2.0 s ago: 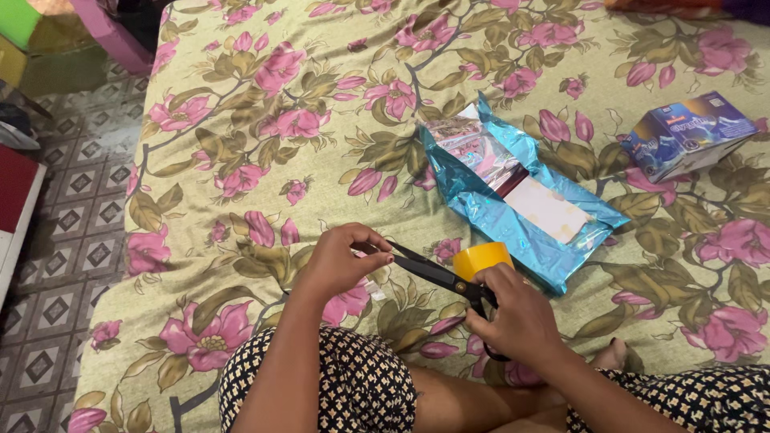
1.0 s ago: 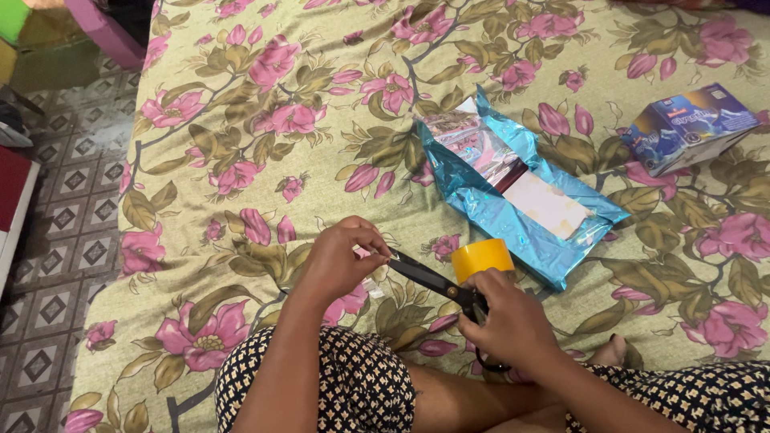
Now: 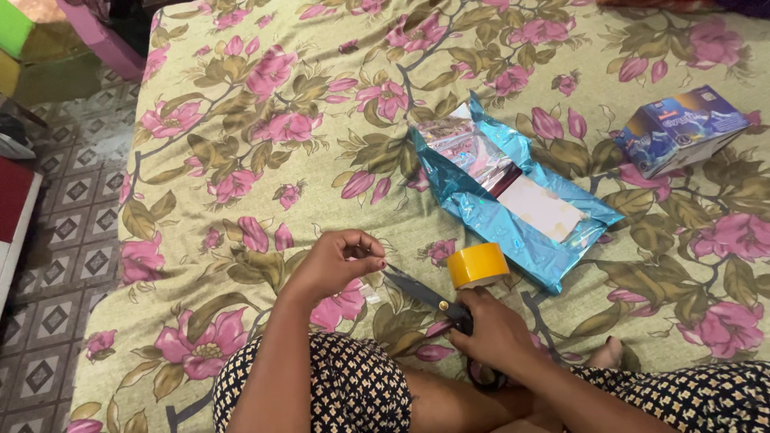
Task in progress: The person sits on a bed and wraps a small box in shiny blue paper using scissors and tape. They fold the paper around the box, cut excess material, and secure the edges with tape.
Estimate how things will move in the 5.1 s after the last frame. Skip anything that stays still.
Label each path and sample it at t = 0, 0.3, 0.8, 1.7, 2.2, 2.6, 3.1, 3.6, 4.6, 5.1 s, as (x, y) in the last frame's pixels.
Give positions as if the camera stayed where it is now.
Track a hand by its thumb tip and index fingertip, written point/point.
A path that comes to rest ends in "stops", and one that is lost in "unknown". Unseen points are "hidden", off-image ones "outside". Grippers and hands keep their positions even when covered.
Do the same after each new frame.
black scissors: (450, 309) (451, 313) (460, 309) (408, 298) stops
yellow tape roll: (479, 266) (479, 266) (479, 266) (479, 266) (479, 266) (479, 266) (476, 259) (357, 239) (361, 244) (361, 244)
box in shiny blue wrapping paper: (523, 202) (523, 202) (523, 202) (500, 206) (500, 206) (502, 203) (549, 184) (543, 199) (480, 283) (476, 271)
left hand: (382, 266)/(381, 257) (385, 256)/(388, 248) (379, 252)/(378, 240) (361, 244)/(365, 234) (362, 249)/(365, 239) (369, 246)/(370, 234) (471, 288)/(437, 212) (380, 229)/(318, 183) (520, 349)/(561, 279) (543, 333)/(578, 258)
right hand: (456, 336)/(460, 306) (456, 336)/(459, 304) (461, 349)/(469, 317) (595, 223)/(601, 230) (593, 228)/(610, 216) (592, 212)/(592, 216) (654, 195)/(665, 192) (639, 241)/(633, 233) (575, 303)/(579, 286) (590, 296)/(591, 281)

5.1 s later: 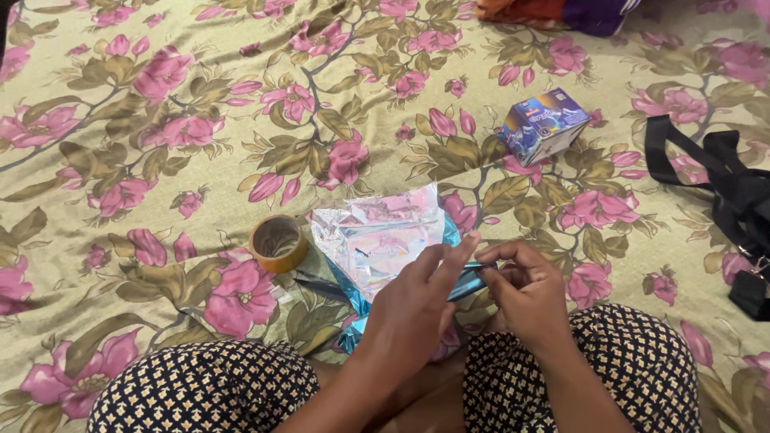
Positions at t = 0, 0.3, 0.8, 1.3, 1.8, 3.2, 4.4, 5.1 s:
box in shiny blue wrapping paper: (391, 261) (390, 258) (400, 255) (391, 257) (385, 255) (385, 257) (387, 259) (388, 239)
left hand: (449, 307)/(471, 236) (453, 304)/(469, 228) (447, 302)/(476, 223) (447, 290)/(478, 228) (434, 286)/(469, 227) (458, 301)/(485, 252) (454, 299)/(487, 237) (438, 288)/(490, 243)
right hand: (486, 274)/(486, 261) (486, 274)/(484, 263) (485, 272)/(492, 252) (479, 270)/(486, 247) (480, 257)/(479, 246) (486, 255)/(491, 248) (493, 252)/(500, 244) (498, 253)/(502, 239)

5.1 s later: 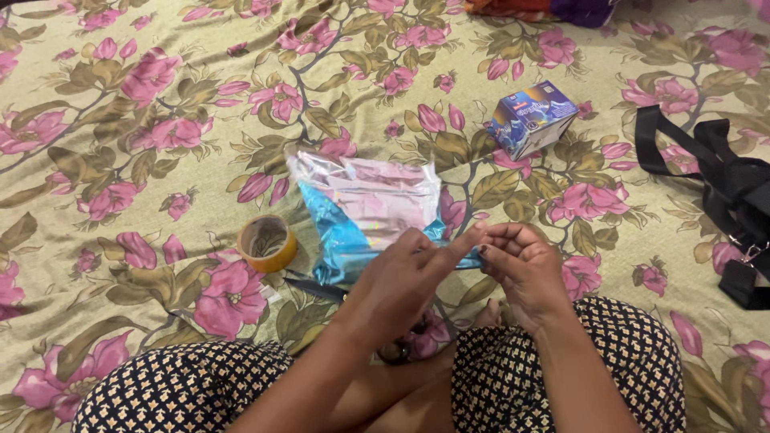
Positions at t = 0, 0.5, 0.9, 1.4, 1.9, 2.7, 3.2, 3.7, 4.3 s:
box in shiny blue wrapping paper: (375, 235) (380, 225) (386, 223) stops
left hand: (424, 284)/(475, 237) (401, 269)/(438, 226) (432, 281)/(433, 262) (442, 273)/(435, 267) (439, 276)/(427, 267) (436, 274)/(423, 264) (436, 271)/(419, 247) (431, 260)/(415, 227) (409, 237)/(412, 222)
right hand: (487, 246)/(491, 232) (445, 250)/(451, 237) (446, 258)/(444, 243) (446, 261)/(436, 236) (443, 261)/(432, 231) (442, 243)/(431, 228) (450, 245)/(434, 228) (441, 264)/(429, 236) (443, 263)/(427, 233)

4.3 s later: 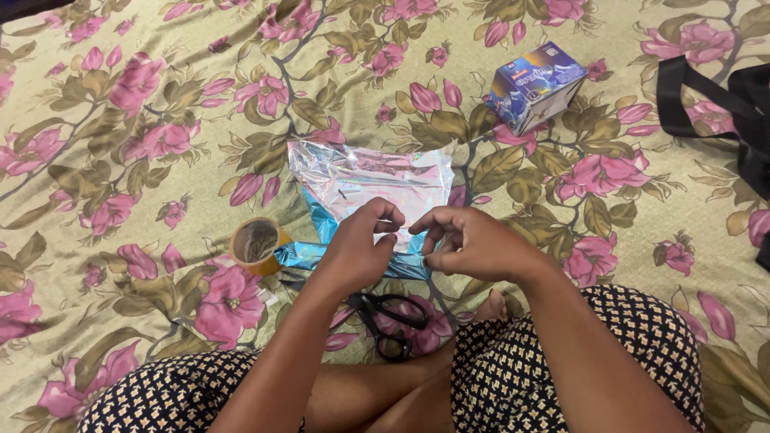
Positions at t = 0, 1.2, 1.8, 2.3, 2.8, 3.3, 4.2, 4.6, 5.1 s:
left hand: (393, 237)/(395, 221) (215, 217)/(215, 203) (266, 281)/(262, 277) (288, 280)/(288, 271) (289, 273)/(293, 265) (294, 270)/(294, 264) (308, 273)/(310, 269) (302, 273)/(306, 268) (307, 276)/(296, 269)
right hand: (428, 265)/(413, 232) (425, 277)/(420, 241) (434, 251)/(431, 215) (431, 249)/(429, 213) stops

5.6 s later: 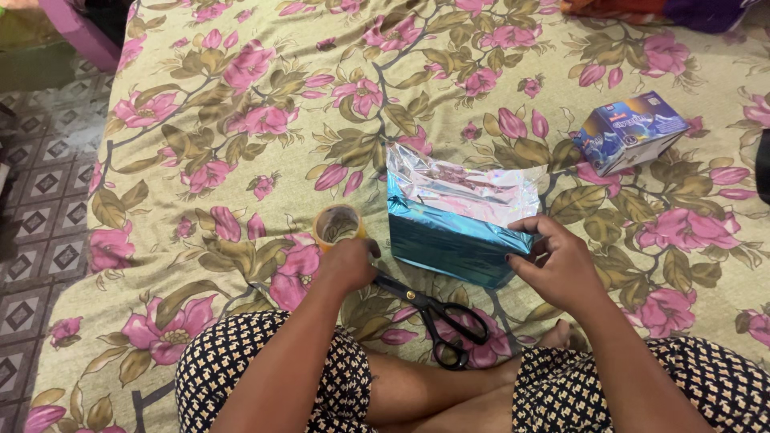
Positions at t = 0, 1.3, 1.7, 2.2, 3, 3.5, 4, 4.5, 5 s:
box in shiny blue wrapping paper: (460, 225) (460, 226) (464, 227) (467, 225) (474, 218) (471, 220) (469, 221) (467, 222) (473, 218)
left hand: (373, 274)/(375, 257) (366, 267)/(367, 252) (367, 249)/(362, 228) (412, 253)/(419, 223) (507, 251)/(512, 228) (501, 253)/(497, 222) (502, 255)/(494, 220) (494, 257)/(473, 213) (507, 250)/(511, 243)
right hand: (511, 262)/(514, 229) (512, 263)/(515, 229) (515, 265)/(517, 233) (517, 264)/(518, 230) (516, 264)/(519, 228) (518, 262)/(527, 218) (520, 263)/(516, 231) (520, 268)/(510, 241) (521, 275)/(529, 240)

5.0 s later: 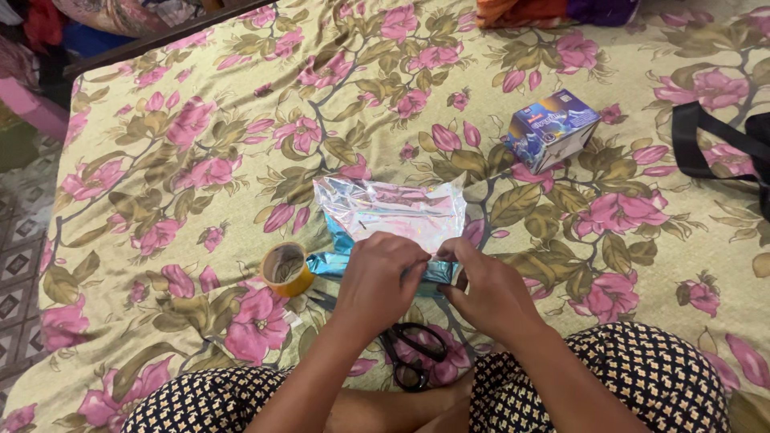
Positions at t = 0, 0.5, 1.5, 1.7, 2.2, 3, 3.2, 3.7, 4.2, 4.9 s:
box in shiny blue wrapping paper: (387, 238) (388, 241) (360, 236) (364, 237) (386, 228) (380, 250) (390, 264) (400, 277) (407, 284) (401, 291)
left hand: (421, 266)/(424, 259) (417, 295)/(422, 270) (382, 336)/(386, 314) (394, 348)/(397, 325) (398, 353)/(389, 319) (327, 274)/(328, 266) (335, 281)/(338, 273) (344, 270)/(349, 264) (350, 278)/(358, 271) (355, 266)/(359, 275)
right hand: (446, 287)/(447, 251) (443, 299)/(445, 253) (440, 272)/(421, 270) (423, 301)/(416, 274) (439, 280)/(434, 261) (436, 287)/(431, 271) (445, 269)/(442, 251) (445, 267)/(441, 254) (459, 239)/(455, 239) (478, 226)/(492, 221)

